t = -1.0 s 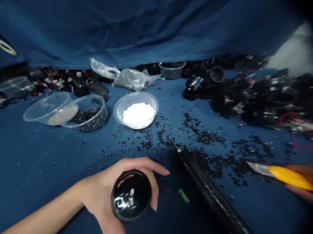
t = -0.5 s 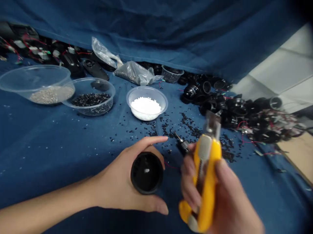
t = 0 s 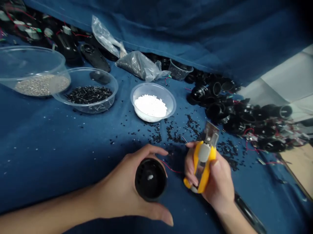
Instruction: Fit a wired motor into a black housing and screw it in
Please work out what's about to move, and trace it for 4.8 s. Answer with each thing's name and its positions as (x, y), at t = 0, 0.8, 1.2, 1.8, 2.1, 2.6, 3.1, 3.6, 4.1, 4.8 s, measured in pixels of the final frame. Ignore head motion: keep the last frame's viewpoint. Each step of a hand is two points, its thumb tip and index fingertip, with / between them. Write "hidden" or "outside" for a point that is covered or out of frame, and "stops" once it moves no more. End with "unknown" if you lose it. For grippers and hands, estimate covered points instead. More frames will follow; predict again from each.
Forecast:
round black housing with wired motor: (151, 179) (158, 189) (157, 190) (157, 189) (156, 189) (155, 188) (155, 189) (155, 190) stops
yellow utility knife: (202, 161) (178, 194) (179, 195) (179, 194) (179, 193) (179, 188) (179, 192) (179, 191) (180, 195) (181, 196)
left hand: (173, 229)/(166, 157) (173, 207)/(183, 157) (172, 208)/(182, 159) (166, 201)/(182, 159) (167, 199)/(181, 160) (167, 193)/(178, 165) (167, 198)/(178, 164) (170, 198)/(182, 168) (174, 202)/(184, 169) (176, 202)/(184, 165)
right hand: (209, 158)/(187, 144) (177, 206)/(173, 190) (181, 212)/(175, 192) (182, 213)/(175, 190) (181, 210)/(176, 189) (180, 203)/(178, 186) (183, 209)/(175, 186) (182, 206)/(176, 185) (185, 212)/(178, 191) (184, 211)/(180, 194)

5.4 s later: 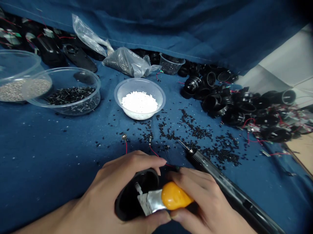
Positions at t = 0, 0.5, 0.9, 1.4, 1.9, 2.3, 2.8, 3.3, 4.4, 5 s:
round black housing with wired motor: (136, 194) (135, 196) (135, 196) (135, 196) (135, 194) (135, 191) (135, 191) (134, 192) (117, 157) (110, 142)
yellow utility knife: (169, 197) (170, 198) (171, 198) (172, 198) (171, 196) (171, 193) (171, 192) (171, 193) (172, 168) (183, 147)
left hand: (158, 206)/(163, 164) (155, 206)/(161, 162) (160, 207)/(162, 162) (160, 208)/(161, 161) (161, 203)/(163, 162) (159, 198)/(162, 160) (160, 196)/(161, 163) (159, 198)/(158, 170) (143, 169)/(132, 139) (128, 143)/(129, 127)
right hand: (172, 218)/(165, 187) (173, 220)/(166, 188) (171, 217)/(167, 193) (172, 218)/(167, 193) (171, 214)/(166, 188) (171, 214)/(167, 190) (172, 212)/(166, 181) (171, 213)/(166, 173) (167, 183)/(170, 165) (175, 160)/(177, 158)

